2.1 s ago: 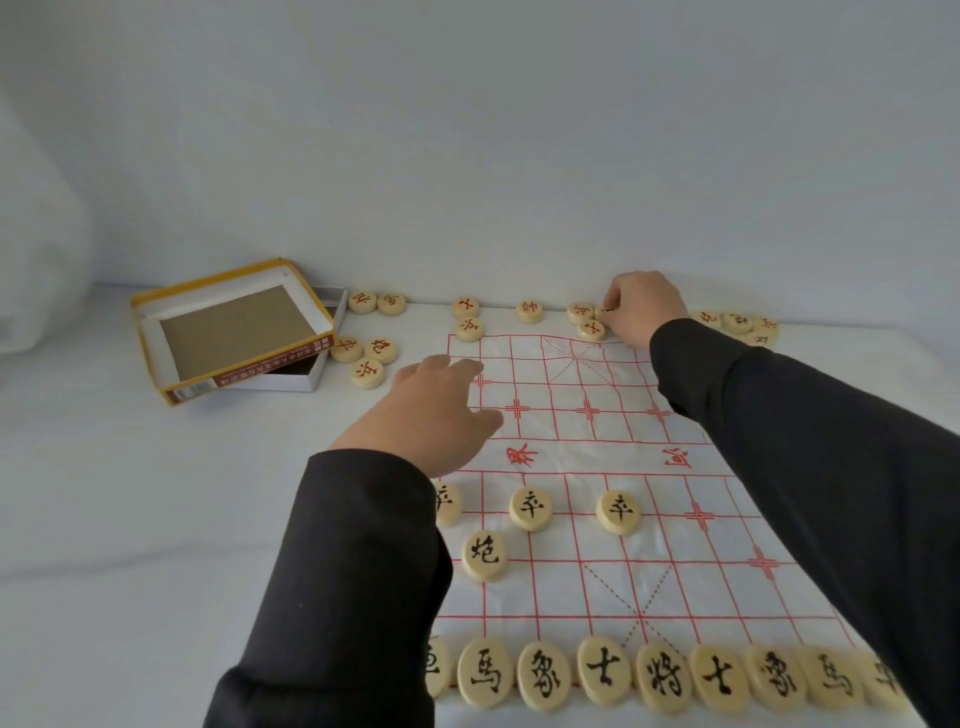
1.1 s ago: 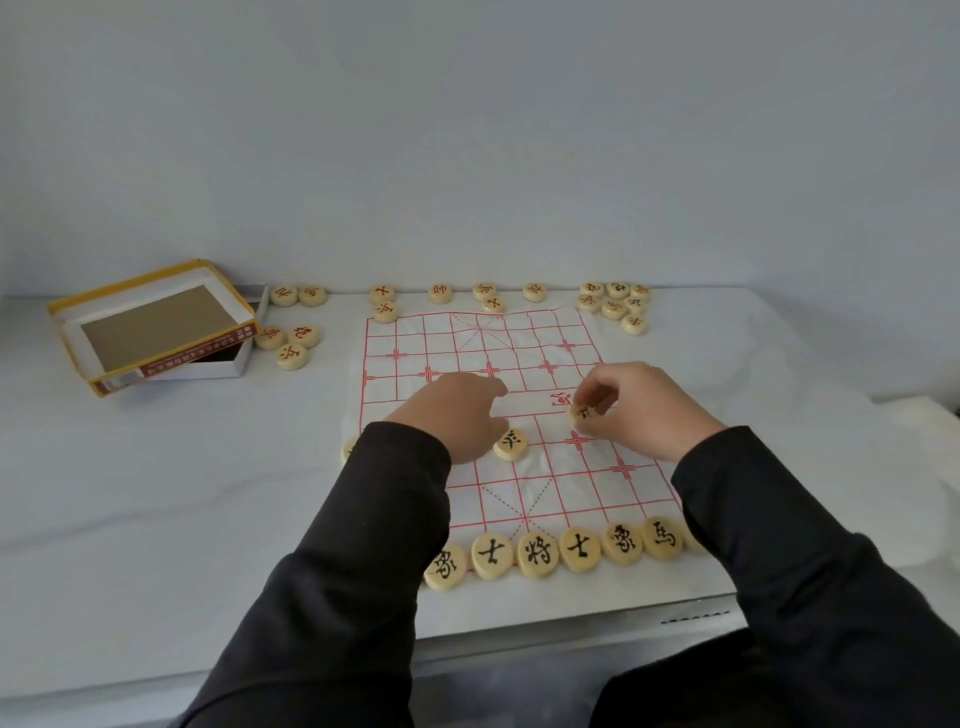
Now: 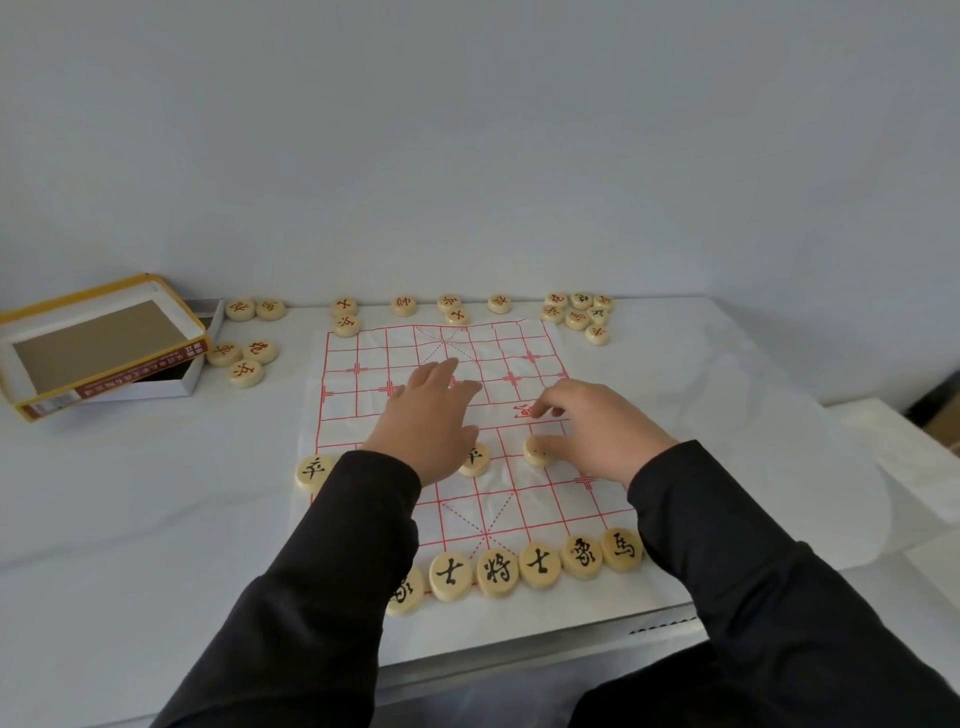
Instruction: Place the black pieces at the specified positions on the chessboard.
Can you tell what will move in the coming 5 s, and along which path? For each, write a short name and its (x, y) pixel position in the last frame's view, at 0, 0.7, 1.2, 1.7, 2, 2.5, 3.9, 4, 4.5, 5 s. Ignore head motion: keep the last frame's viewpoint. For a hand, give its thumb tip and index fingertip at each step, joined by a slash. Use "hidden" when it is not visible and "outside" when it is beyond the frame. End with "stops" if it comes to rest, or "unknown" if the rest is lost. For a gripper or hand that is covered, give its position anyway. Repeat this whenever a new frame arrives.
black soldier piece (卒): (581, 300) (581, 300) (581, 300) (577, 299) (575, 298) (545, 303) (557, 384) (570, 382) (587, 407) (606, 433)
black cannon piece (炮): (597, 315) (597, 315) hidden hidden hidden hidden (491, 406) (473, 399) (432, 391) (464, 399)
left hand: (477, 418)/(481, 369) (508, 401)/(492, 331) (500, 409)/(487, 353) (483, 406)/(470, 345) (488, 410)/(477, 350) (474, 394)/(464, 345) (501, 384)/(505, 413) (479, 377)/(479, 401) (442, 401)/(438, 401) (478, 410)/(472, 404)
right hand: (533, 430)/(526, 405) (605, 315)/(607, 313) (595, 307)/(598, 306) (578, 291)/(586, 291) (573, 301)/(579, 294) (528, 308)/(541, 294) (533, 404)/(538, 368) (547, 395)/(553, 364) (572, 412)/(561, 390) (599, 444)/(588, 415)

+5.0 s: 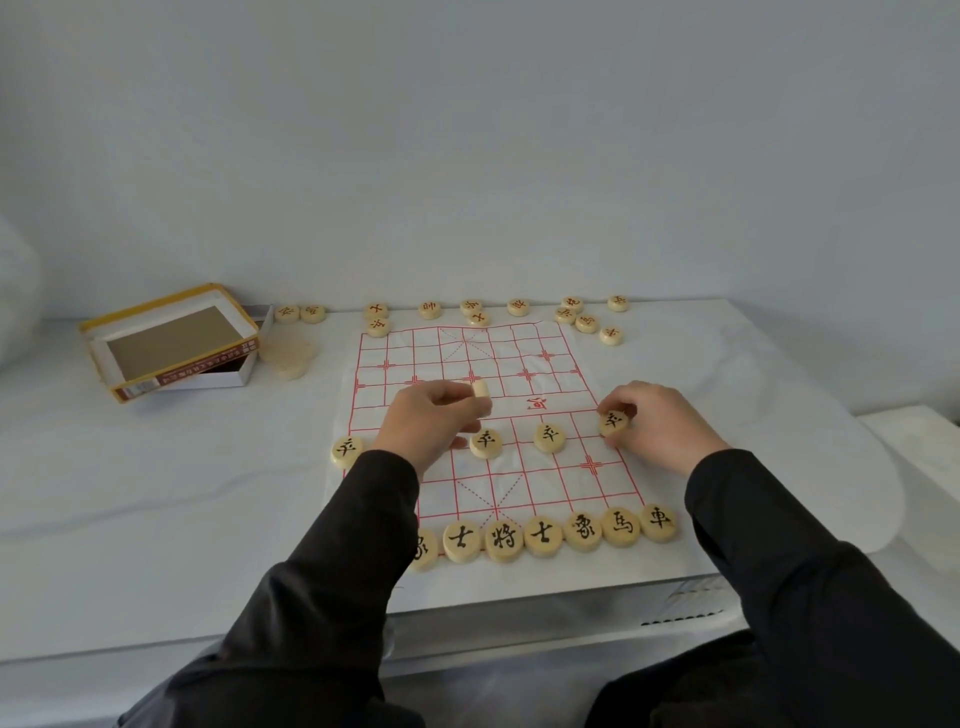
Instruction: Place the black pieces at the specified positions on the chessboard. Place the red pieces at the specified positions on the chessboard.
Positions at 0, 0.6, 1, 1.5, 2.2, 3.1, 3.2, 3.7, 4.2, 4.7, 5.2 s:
black cannon piece (炮): (480, 390) (470, 396) (487, 396) (532, 405) (594, 458) stops
red general piece (帥): (429, 309) (429, 309) (429, 309) (429, 309) (429, 309) (429, 309) (429, 309) (429, 309) (429, 309) (410, 310) (392, 311)
left hand: (489, 396)/(484, 391) (472, 394)/(484, 395) (482, 397)/(481, 390) (520, 407)/(525, 408) (507, 395)/(528, 395) (505, 393)/(526, 392) (504, 392)/(525, 389) (441, 378)/(435, 347) (360, 355)/(358, 354) (407, 325)/(442, 293) (376, 324)/(388, 305)
right hand: (606, 433)/(596, 407) (601, 437)/(601, 429) (610, 371)/(603, 368) (539, 403)/(532, 403) (599, 444)/(603, 438) (573, 458)/(589, 442) (572, 439)/(592, 426) (531, 336)/(525, 327) (556, 319)/(567, 329) (459, 302)/(453, 295) (526, 302)/(512, 300)

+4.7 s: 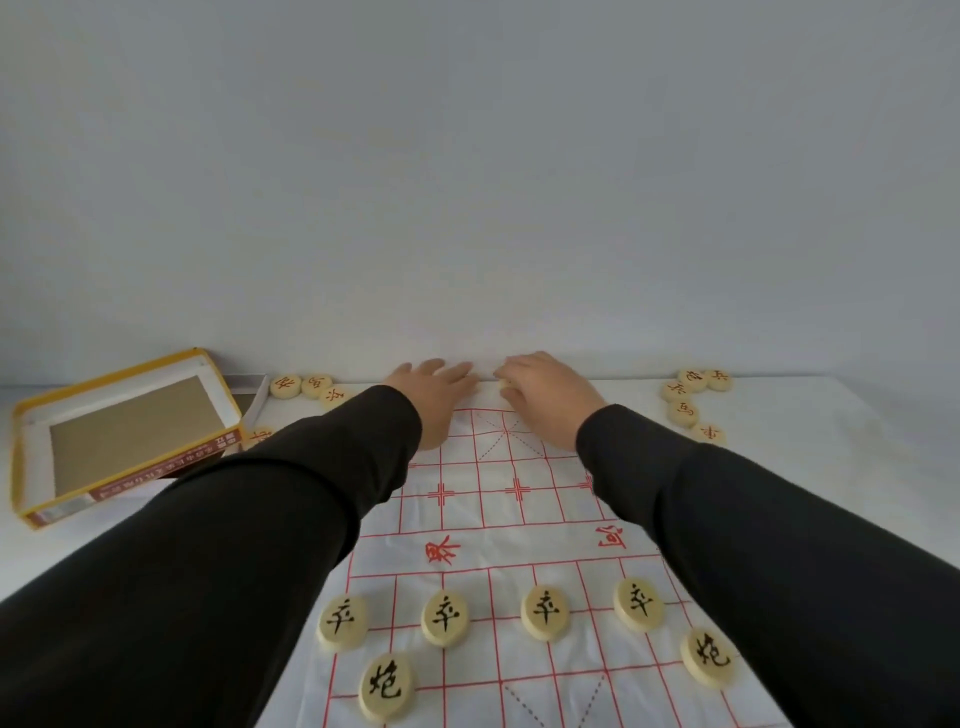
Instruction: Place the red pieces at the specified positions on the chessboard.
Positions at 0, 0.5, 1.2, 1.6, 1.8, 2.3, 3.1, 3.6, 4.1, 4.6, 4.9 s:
red cannon piece (炮): (299, 439) (299, 439) (299, 439) (299, 439) (299, 439) (299, 439) (299, 439) (299, 439) (295, 441) (291, 443) (281, 475)
red general piece (帥): (439, 386) (416, 385) (369, 387) stops
red advisor piece (士): (396, 390) (396, 390) (396, 390) (396, 390) (396, 390) (396, 390) (396, 390) (396, 390) (396, 390) (290, 395) (277, 428)
red horse piece (馬): (334, 395) (334, 395) (334, 395) (334, 395) (334, 395) (334, 395) (334, 395) (334, 395) (334, 395) (321, 423) (309, 444)
red soldier piece (兵): (279, 469) (279, 469) (279, 469) (279, 469) (279, 469) (279, 469) (279, 469) (279, 469) (289, 466) (283, 490) (279, 505)
white chessboard sheet with red grid: (528, 545) (528, 545) (528, 545) (528, 545) (535, 527) (531, 519) (489, 517) stops
left hand: (433, 406)/(479, 364) (395, 404)/(410, 377) (463, 440)/(473, 395) (471, 465)/(467, 407) (469, 456)/(463, 400) (474, 446)/(462, 397) (241, 476)/(242, 438) (281, 413)/(276, 374) (302, 404)/(296, 377) (278, 422)/(288, 397) (258, 453)/(271, 433)
right hand: (502, 381)/(493, 368) (584, 377)/(564, 373) (576, 414)/(573, 413) (549, 452)/(561, 395) (548, 445)/(560, 388) (537, 430)/(558, 375) (427, 453)/(449, 406) (375, 402)/(377, 376) (354, 378)/(344, 358) (322, 408)/(324, 414) (327, 453)/(316, 465)

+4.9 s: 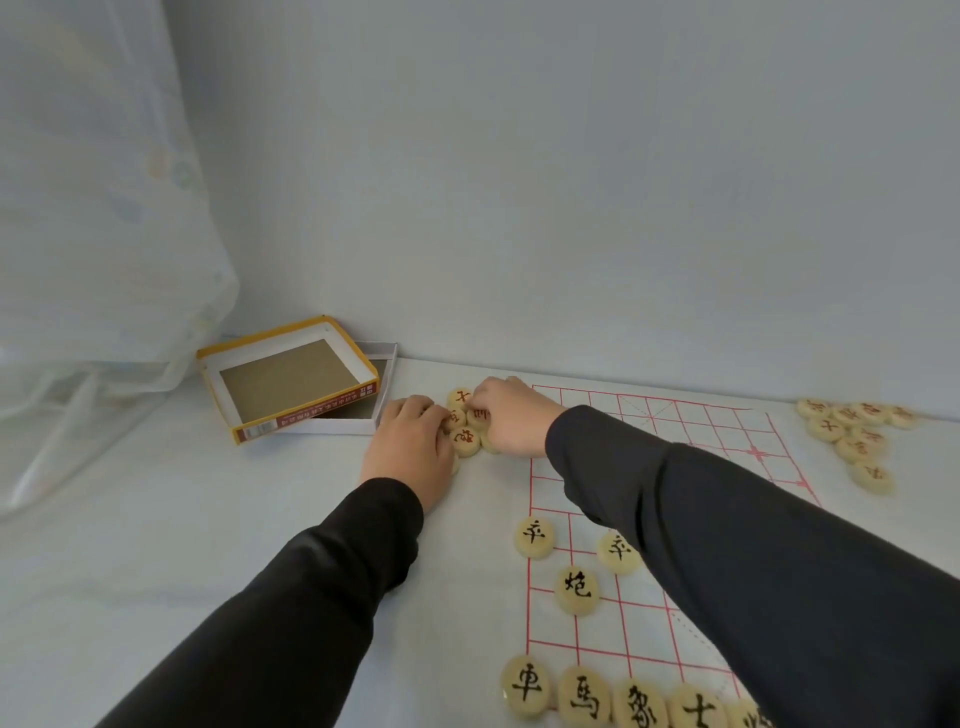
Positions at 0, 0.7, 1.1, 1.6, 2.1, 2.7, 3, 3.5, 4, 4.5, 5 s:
red soldier piece (兵): hidden (498, 458) (485, 491) (490, 492) (490, 492) (482, 493) (495, 474) (573, 439) (545, 431) (537, 446) (534, 444)
red cannon piece (炮): (465, 440) (470, 474) (475, 537) stops
red general piece (帥): (520, 374) (520, 374) (520, 374) (487, 433) (486, 456) stops
red advisor piece (士): (462, 399) (459, 441) (457, 467) stops
red soldier piece (兵): (453, 466) (449, 498) hidden hidden hidden (438, 539) stops
left hand: (442, 418)/(445, 403) (460, 425)/(462, 402) (441, 460)/(448, 435) (439, 462)/(426, 422) (416, 461)/(397, 419) (428, 468)/(417, 419) (448, 446)/(435, 402) (481, 446)/(474, 400) (497, 442)/(489, 399) (490, 443)/(480, 403) (493, 451)/(482, 411)
right hand: (496, 427)/(485, 437) (524, 456)/(507, 448) (507, 497)/(495, 479) (524, 445)/(474, 417) (513, 487)/(498, 450) (482, 498)/(473, 475) (489, 488)/(493, 472) (566, 427)/(566, 426) (551, 427)/(542, 424) (545, 442)/(547, 441) (527, 459)/(528, 442)

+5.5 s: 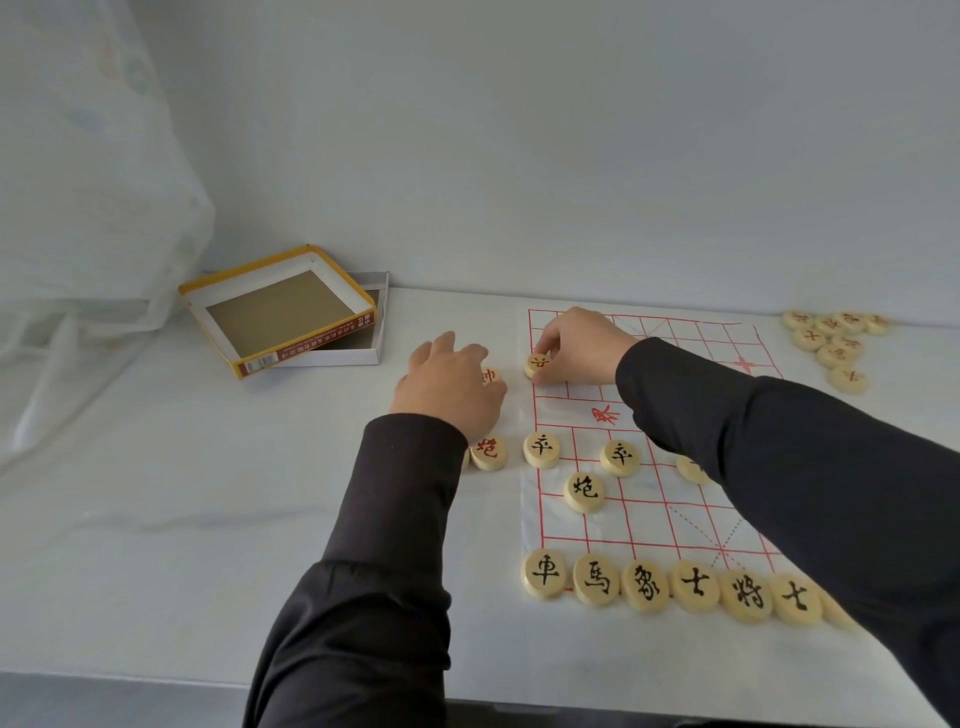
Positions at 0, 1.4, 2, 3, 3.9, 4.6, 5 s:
red cannon piece (炮): (487, 452) (487, 452) (486, 449) (575, 343) (563, 342) stops
left hand: (498, 372)/(483, 336) (452, 402)/(437, 377) (442, 398)/(427, 364) (479, 394)/(462, 362) (487, 392)/(470, 359) stops
right hand: (528, 374)/(532, 362) (530, 366)/(522, 372) (465, 461)/(472, 434) (555, 334)/(585, 367) (563, 337)/(568, 341) (591, 329)/(577, 325) (563, 350)/(556, 334)

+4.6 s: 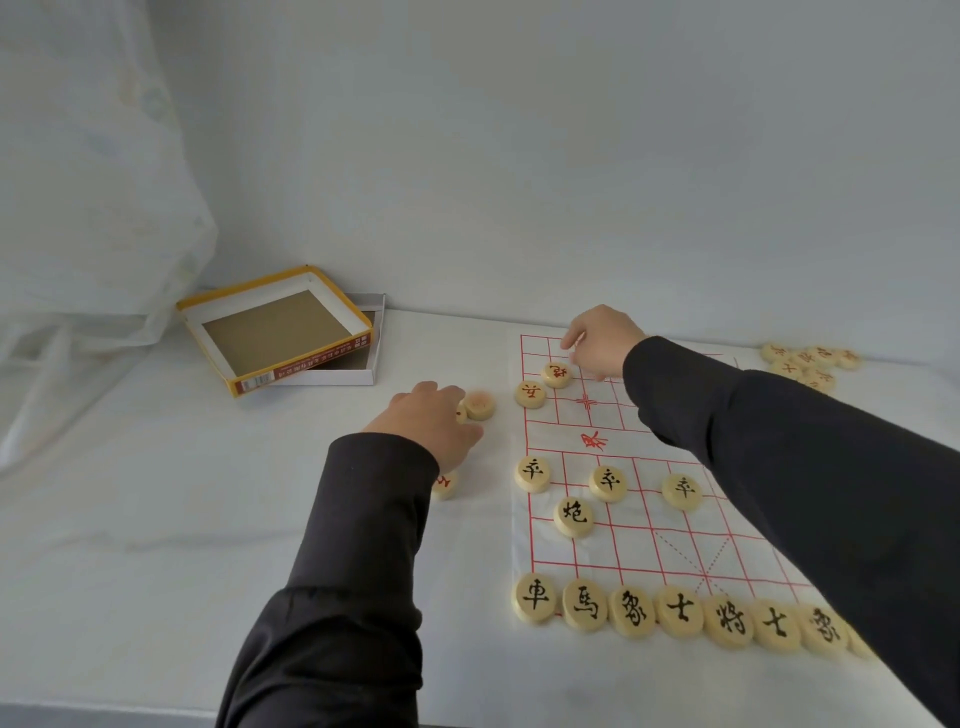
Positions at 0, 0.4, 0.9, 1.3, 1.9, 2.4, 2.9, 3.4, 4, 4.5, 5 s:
red general piece (帥): (478, 404) (478, 404) (478, 404) (478, 404) (478, 404) (478, 404) (478, 404) (476, 410) (575, 378) (655, 353) (636, 340)
left hand: (481, 418)/(465, 385) (482, 418)/(466, 385) (479, 416)/(466, 382) (473, 418)/(459, 392) (393, 400)/(402, 371) (377, 431)/(387, 398) (393, 430)/(398, 395) (405, 425)/(411, 384) (497, 382)/(501, 356) (551, 383)/(563, 358) (545, 371)/(552, 347)
right hand: (582, 356)/(568, 351) (554, 376)/(548, 359) (550, 377)/(549, 349) (592, 374)/(570, 338) (548, 389)/(510, 354) (528, 388)/(473, 352) (558, 368)/(516, 349) (481, 415)/(458, 388) (537, 394)/(548, 401) (644, 334)/(650, 346) (634, 324)/(647, 343)

